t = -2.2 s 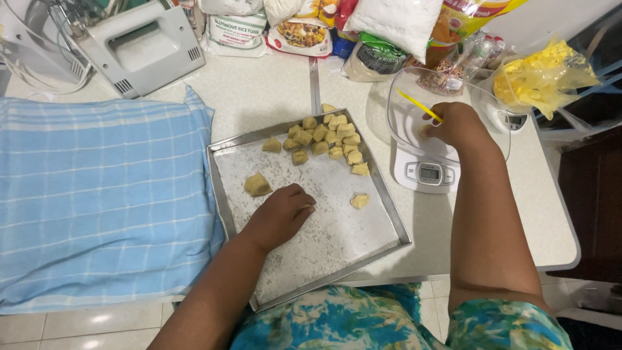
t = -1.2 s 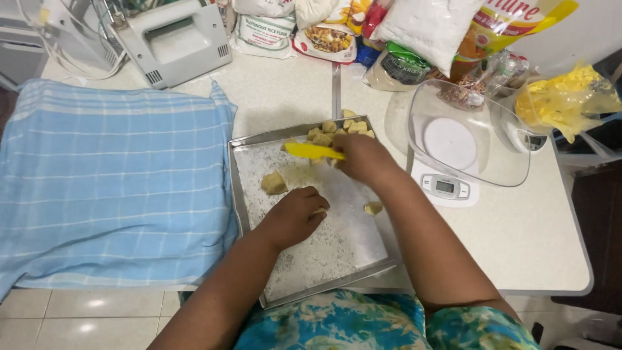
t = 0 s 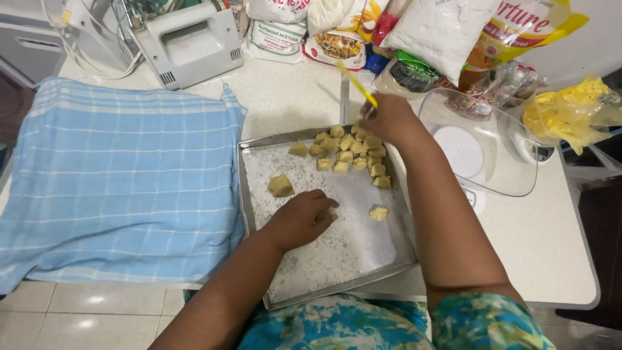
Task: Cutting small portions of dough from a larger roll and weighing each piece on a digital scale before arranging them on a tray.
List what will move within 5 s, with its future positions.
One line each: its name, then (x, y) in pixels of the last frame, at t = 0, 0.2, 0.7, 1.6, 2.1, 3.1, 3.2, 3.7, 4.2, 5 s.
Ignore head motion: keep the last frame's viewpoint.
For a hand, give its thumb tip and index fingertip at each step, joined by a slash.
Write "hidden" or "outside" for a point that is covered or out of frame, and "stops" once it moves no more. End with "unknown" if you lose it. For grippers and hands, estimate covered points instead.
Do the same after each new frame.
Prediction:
yellow plastic spatula: (363, 89) (349, 130) (356, 152) (378, 191) (342, 194) (354, 204) (348, 206) (319, 203) (316, 203) (308, 197)
large dough chunk: (281, 186) (284, 187) (290, 189) (289, 192) (308, 193) (307, 198) (309, 199) (306, 200) stops
small dough scrap: (357, 223) (370, 226) stops
left hand: (330, 214)/(334, 208) (303, 185)/(317, 176) (291, 195)/(294, 175) (272, 199)/(296, 183) (313, 201)/(307, 185) (304, 210)/(301, 194) (304, 207)/(303, 199) (304, 208)/(301, 196) (306, 206)/(300, 198) (299, 207)/(296, 201)
right hand: (360, 126)/(366, 118) (359, 155)/(364, 141) (360, 169)/(361, 156) (374, 207)/(380, 188) (351, 218)/(349, 211) (359, 220)/(359, 205) (347, 219)/(354, 201) (330, 229)/(330, 226) (330, 229)/(328, 226) (322, 221)/(320, 217)

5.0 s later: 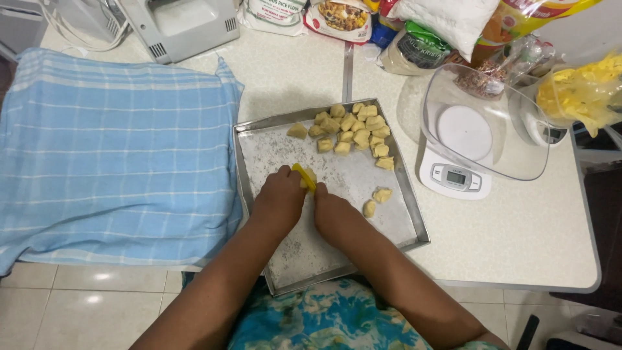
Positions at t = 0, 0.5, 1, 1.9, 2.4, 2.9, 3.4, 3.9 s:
yellow plastic spatula: (306, 179) (336, 206) (371, 167) (513, 91) (521, 93) (509, 96) (495, 102) (481, 106)
cut dough piece: hidden (312, 179) (346, 188) (467, 134) stops
left hand: (297, 189)/(294, 183) (296, 187)/(295, 178) (344, 205)/(343, 178) (314, 187)/(323, 182) (314, 187)/(323, 180) (310, 185)/(321, 170) (287, 173)/(295, 159) (291, 173)/(299, 160)
right hand: (320, 204)/(319, 200) (356, 232)/(351, 225) (346, 199)/(354, 185) (497, 119)/(502, 112) (506, 114)/(510, 115) (495, 118)/(501, 118) (486, 128)/(490, 121) (474, 142)/(478, 122)

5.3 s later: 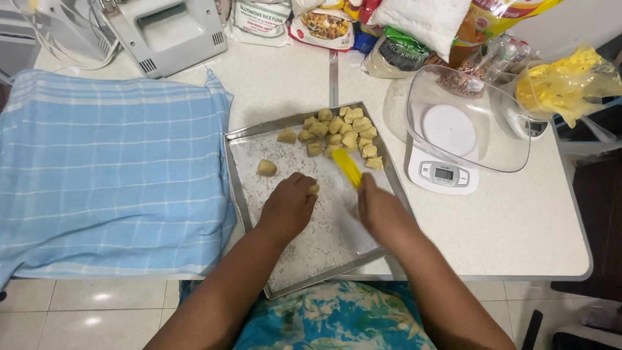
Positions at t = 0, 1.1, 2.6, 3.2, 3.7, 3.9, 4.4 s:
yellow plastic spatula: (350, 170) (330, 197) (356, 186) (391, 177) (332, 182) (317, 182) (311, 178)
large dough chunk: (266, 168) (266, 168) (266, 168) (266, 168) (304, 181) stops
cut dough piece: (313, 190) (309, 190) (273, 139) stops
left hand: (312, 196)/(314, 185) (310, 194)/(307, 188) (277, 139)/(271, 126) (263, 158)/(267, 148) (304, 185)/(302, 176) (303, 187)/(300, 179) (301, 189)/(299, 181)
right hand: (356, 202)/(356, 191) (348, 224)/(347, 211) (361, 214)/(361, 206) (386, 193)/(387, 198) (338, 202)/(340, 198) (326, 201)/(329, 199) (322, 204)/(323, 193)

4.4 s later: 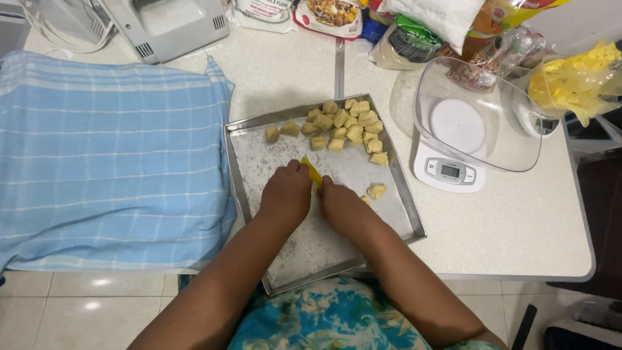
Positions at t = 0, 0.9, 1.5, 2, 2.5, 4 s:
yellow plastic spatula: (314, 173) (347, 181) (391, 147) (350, 185) (445, 109) (494, 94)
large dough chunk: (310, 179) (311, 183) (351, 194) (343, 203) (434, 124) (463, 125)
left hand: (304, 184)/(301, 175) (316, 188)/(312, 179) (332, 196)/(333, 170) (287, 174)/(304, 157) (289, 171)/(297, 157) (323, 194)/(328, 188)
right hand: (325, 200)/(326, 189) (354, 203)/(353, 203) (388, 176)/(390, 168) (359, 210)/(350, 194) (432, 139)/(440, 107) (492, 112)/(496, 105)

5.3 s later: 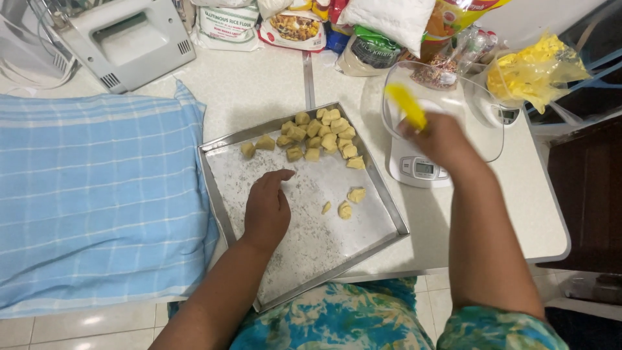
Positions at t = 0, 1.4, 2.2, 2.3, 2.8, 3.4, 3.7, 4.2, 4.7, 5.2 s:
yellow plastic spatula: (409, 108) (349, 167) (333, 175) (331, 179) (329, 171) (343, 183) (346, 184) (428, 107) (389, 111) (311, 166)
large dough chunk: (427, 125) (427, 125) (427, 125) (427, 125) (427, 125) (427, 125) (427, 125) (423, 124) (358, 142) (291, 189)
small dough scrap: (344, 210) (341, 202) (318, 200) (315, 196) hidden hidden hidden hidden hidden hidden
oblong dough sliver: (327, 207) (330, 195) (308, 191) (306, 189) (309, 193) (298, 186) (298, 187) (299, 192) (273, 180) (260, 171)
left hand: (276, 191)/(292, 176) (305, 193)/(310, 184) (315, 195)/(314, 189) (312, 190)/(314, 186) (317, 198)/(312, 195) (298, 188)/(300, 184) (298, 189)/(300, 184) (302, 195)/(303, 191) (274, 186)/(273, 169) (298, 194)/(292, 184)
right hand: (412, 140)/(409, 135) (339, 202)/(341, 194) (319, 193)/(317, 188) (313, 205)/(314, 184) (326, 200)/(328, 200) (355, 202)/(354, 193) (359, 210)/(357, 197) (427, 120)/(439, 116) (372, 144)/(371, 136) (316, 184)/(318, 171)

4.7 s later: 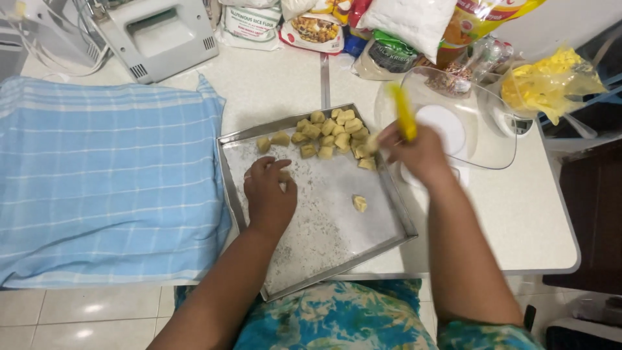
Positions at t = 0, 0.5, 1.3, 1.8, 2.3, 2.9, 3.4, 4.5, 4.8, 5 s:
yellow plastic spatula: (404, 114) (325, 164) (317, 184) (327, 191) (349, 186) (386, 168) (317, 202) (447, 108) (500, 86) (504, 90)
large dough chunk: (372, 143) (303, 186) (308, 188) (306, 189) (304, 196) (301, 205) (304, 207) (439, 135) stops
oblong dough sliver: (286, 176) (274, 167) (274, 167) (274, 167) (274, 167) (279, 168) (282, 169) hidden hidden hidden
left hand: (287, 182)/(287, 166) (310, 191)/(304, 181) (311, 190)/(306, 186) (309, 191)/(303, 188) (313, 196)/(312, 186) (297, 169)/(293, 170) (278, 166)/(275, 170) (279, 180)/(281, 171) (281, 174)/(280, 170) (276, 174)/(279, 173)
right hand: (385, 145)/(384, 138) (329, 182)/(331, 170) (333, 202)/(331, 195) (347, 211)/(343, 200) (357, 202)/(360, 194) (389, 181)/(387, 182) (319, 216)/(311, 198) (440, 140)/(446, 129) (486, 103)/(492, 109) (493, 105)/(499, 110)

